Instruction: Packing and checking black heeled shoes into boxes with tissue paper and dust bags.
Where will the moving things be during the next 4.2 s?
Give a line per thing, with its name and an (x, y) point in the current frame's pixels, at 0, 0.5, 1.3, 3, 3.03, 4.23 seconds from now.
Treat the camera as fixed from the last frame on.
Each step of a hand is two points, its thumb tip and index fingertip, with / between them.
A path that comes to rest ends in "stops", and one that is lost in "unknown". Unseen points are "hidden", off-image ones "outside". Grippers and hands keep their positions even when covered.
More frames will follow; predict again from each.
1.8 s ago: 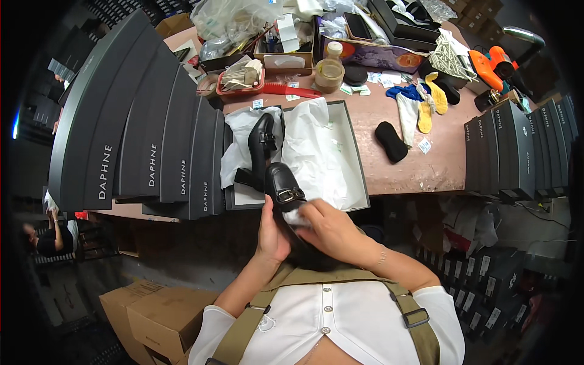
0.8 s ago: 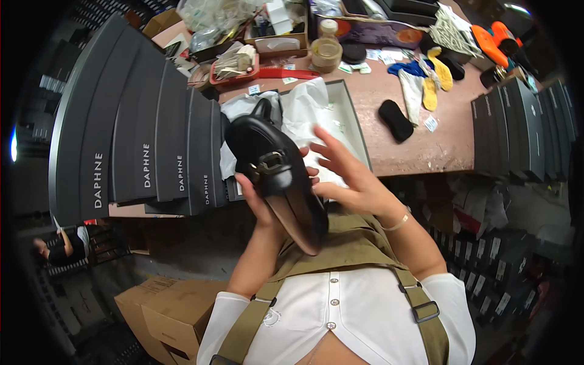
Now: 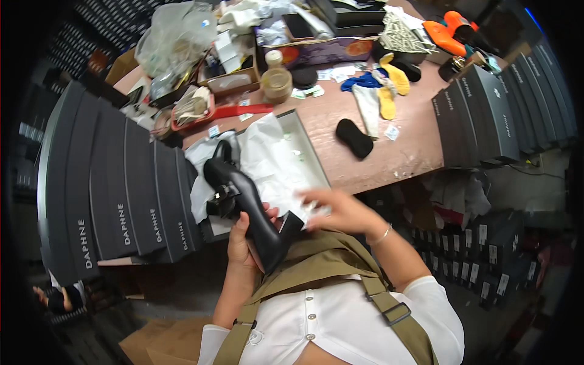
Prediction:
black heeled loafer with buckle: (251, 210) (234, 195) (216, 206) (259, 177) (266, 175) (289, 163)
black heeled loafer with buckle: (224, 151) (224, 151) (224, 151) (224, 151) (224, 151) (217, 202)
black polishing sponge: (354, 138) (315, 165) (299, 204) (310, 188) (319, 179) (270, 198)
left hand: (237, 211)/(264, 204) (217, 189)/(245, 185) (211, 192)/(212, 172) (267, 181)/(254, 162) (266, 184)/(251, 165) (217, 196)/(221, 172)
right hand: (309, 225)/(298, 197) (327, 181)/(322, 157) (305, 217)/(301, 203) (315, 206)/(309, 193) (321, 198)/(316, 186) (273, 218)/(268, 196)

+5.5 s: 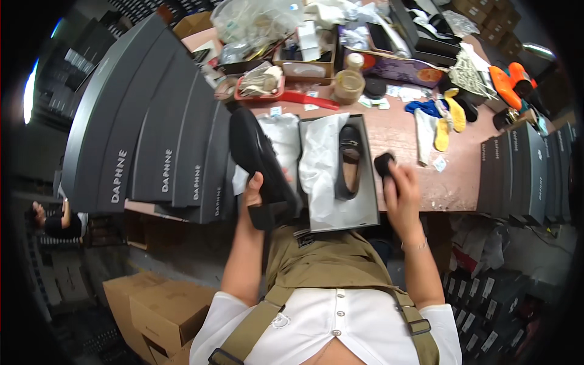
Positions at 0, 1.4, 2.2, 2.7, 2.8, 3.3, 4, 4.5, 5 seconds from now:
black heeled loafer with buckle: (349, 162) (360, 191) (417, 166) (384, 173) stops
black heeled loafer with buckle: (263, 172) (305, 195) (309, 198) (347, 178) (365, 185) (392, 192) (335, 200) (322, 162) (315, 176)
black polishing sponge: (386, 167) (422, 159) stops
white dust bag: (278, 144) (278, 144) (278, 144) (278, 144) (278, 144) (281, 110) (302, 150) (318, 154) (327, 183)
left hand: (257, 176)/(271, 160) (285, 214)/(307, 200) (297, 220)/(313, 217) (330, 227)/(330, 197) (315, 192)/(316, 166) (291, 112)/(290, 111) (284, 196)/(292, 188) (328, 236)/(337, 232) (320, 273)/(330, 258)
right hand: (382, 185)/(382, 170) (384, 221)/(367, 192) (434, 184)/(417, 167) (341, 233)/(368, 184) (356, 233)/(374, 192) (424, 244)/(392, 202) (357, 202)/(332, 180) (339, 178)/(325, 163) (317, 172)/(306, 147)

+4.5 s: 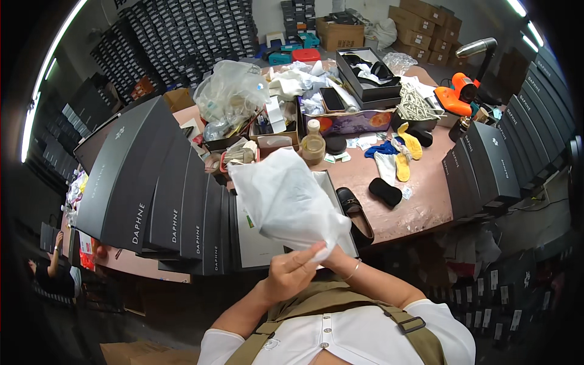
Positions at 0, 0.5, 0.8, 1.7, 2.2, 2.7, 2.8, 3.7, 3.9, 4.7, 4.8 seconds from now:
black heeled loafer with buckle: (354, 214) (354, 214) (354, 214) (354, 214) (354, 214) (354, 214) (354, 214) (323, 256) (299, 238) (295, 237) (289, 236)
black heeled loafer with buckle: (297, 210) (292, 220) (230, 217) (359, 207) (309, 238) (308, 239) (308, 239) hidden hidden hidden hidden
white dust bag: (290, 201) (301, 222) (247, 227) (359, 211) (312, 240) (308, 239) (308, 239) hidden hidden hidden hidden
white dust bag: (298, 209) (298, 209) (298, 209) (273, 173) (244, 206) (255, 249) (262, 249) (252, 216) (237, 200) (241, 212) (256, 207)
white tissue sheet: hidden hidden hidden (311, 233) (311, 233) (296, 208) (298, 206) (298, 206) (298, 206) hidden hidden
left hand: (312, 265)/(317, 259) (315, 301)/(319, 286) (235, 242)/(243, 233) (243, 186)/(250, 166) (295, 247)/(301, 229) (260, 241)/(235, 216) (272, 252)/(247, 224) (254, 232)/(250, 229) (244, 236)/(242, 231) (276, 246)/(279, 231) (262, 233)/(262, 220)
right hand: (312, 219)/(299, 211) (293, 216)/(282, 200) (270, 277)/(259, 249) (368, 227)/(351, 217) (322, 228)/(323, 215) (317, 233)/(308, 216) (320, 227)/(315, 209) (370, 255)/(344, 248) (330, 235)/(314, 240) (317, 230)/(299, 232) (313, 235)/(299, 232)

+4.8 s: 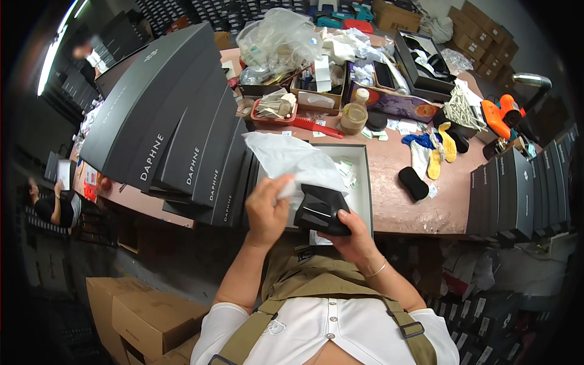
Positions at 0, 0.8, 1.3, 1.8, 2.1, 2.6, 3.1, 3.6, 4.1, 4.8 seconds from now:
white dust bag: (292, 162) (303, 175) (300, 179) (299, 178) (299, 178) (299, 178) (298, 178) (297, 178) (298, 178) (305, 178)
left hand: (291, 192)/(295, 178) (303, 213)/(306, 197) (301, 214)/(302, 200) (299, 215)/(301, 201) (300, 214)/(301, 201) (299, 215)/(301, 200) (300, 214)/(302, 202) (299, 211)/(302, 202) (300, 209)/(302, 203) (291, 203)/(299, 185)
right hand: (342, 208)/(326, 201) (347, 205)/(331, 201) (345, 205)/(328, 202) (343, 205)/(327, 203) (343, 206)/(327, 202) (343, 206)/(326, 203) (343, 207)/(327, 204) (344, 206)/(327, 203) (342, 209)/(327, 205) (353, 203)/(332, 200)

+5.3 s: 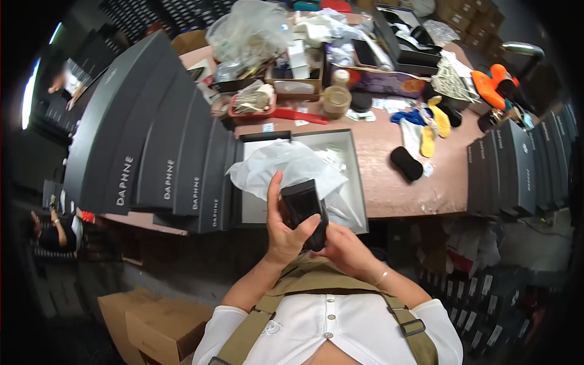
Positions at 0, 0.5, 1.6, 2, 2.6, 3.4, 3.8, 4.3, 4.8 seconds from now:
black heeled loafer with buckle: (303, 210) (307, 218) (306, 219) (299, 210) (285, 186) (282, 185) (278, 188) (262, 192) (277, 249)
white dust bag: (285, 172) (277, 167) (275, 169) (280, 165) (285, 152) (269, 150) (263, 155) (258, 157) (258, 208)
small off-white rag: (428, 119) (428, 119) (428, 119) (428, 119) (428, 125) (349, 80) (341, 81) (386, 89) (341, 116)
clear bottle with white cap: (340, 81) (340, 81) (340, 81) (340, 81) (340, 81) (340, 81) (339, 82) (357, 89) (335, 81)
left hand: (317, 218)/(284, 172) (324, 232)/(298, 185) (324, 235)/(299, 189) (313, 228)/(292, 180) (295, 194)/(274, 165) (294, 188)/(273, 162) (288, 188)/(270, 162) (268, 194)/(254, 164) (283, 260)/(275, 216)
right hand: (326, 229)/(312, 224) (327, 215)/(316, 204) (327, 216)/(320, 210) (344, 194)/(336, 186) (433, 139)/(435, 139) (344, 75)/(344, 72) (340, 87)/(341, 73) (381, 85)/(389, 82) (342, 112)/(339, 110)

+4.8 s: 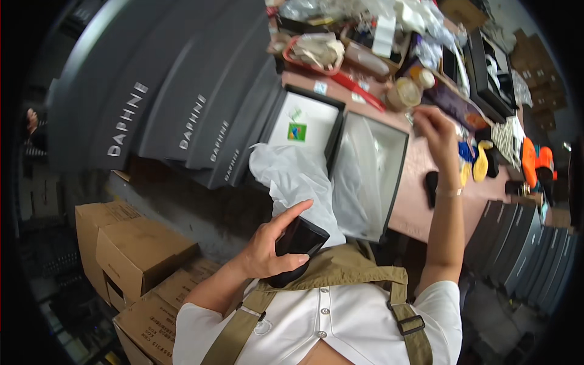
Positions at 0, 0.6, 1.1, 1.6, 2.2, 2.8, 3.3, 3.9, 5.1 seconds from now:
black heeled loafer with buckle: (299, 242) (313, 272) (313, 273) (314, 273) (315, 273) (314, 272) (288, 258) (323, 189) (338, 198)
black polishing sponge: (432, 189) (432, 189) (432, 189) (432, 189) (432, 189) (432, 189) (432, 189) (435, 186) (446, 162)
white dust bag: (294, 187) (295, 215) (300, 219) (298, 219) (301, 221) (301, 221) (309, 218) (322, 139) (343, 126)
small off-white rag: (416, 123) (338, 293) (366, 290) (366, 286) (385, 281) (364, 288) (423, 259) (498, 211) (498, 211)
left hand: (302, 258)/(308, 202) (312, 292)/(329, 244) (311, 293)/(328, 243) (312, 293)/(330, 244) (310, 291)/(327, 242) (311, 290)/(328, 242) (294, 280)/(300, 215) (335, 208)/(314, 141) (332, 227)/(328, 165)
right hand: (419, 120)/(416, 116) (335, 289)/(329, 276) (349, 281)/(351, 275) (342, 281)/(344, 274) (362, 271)/(365, 266) (345, 288)/(345, 279) (404, 195)/(403, 185) (429, 198)/(436, 185) (364, 200)/(339, 186)

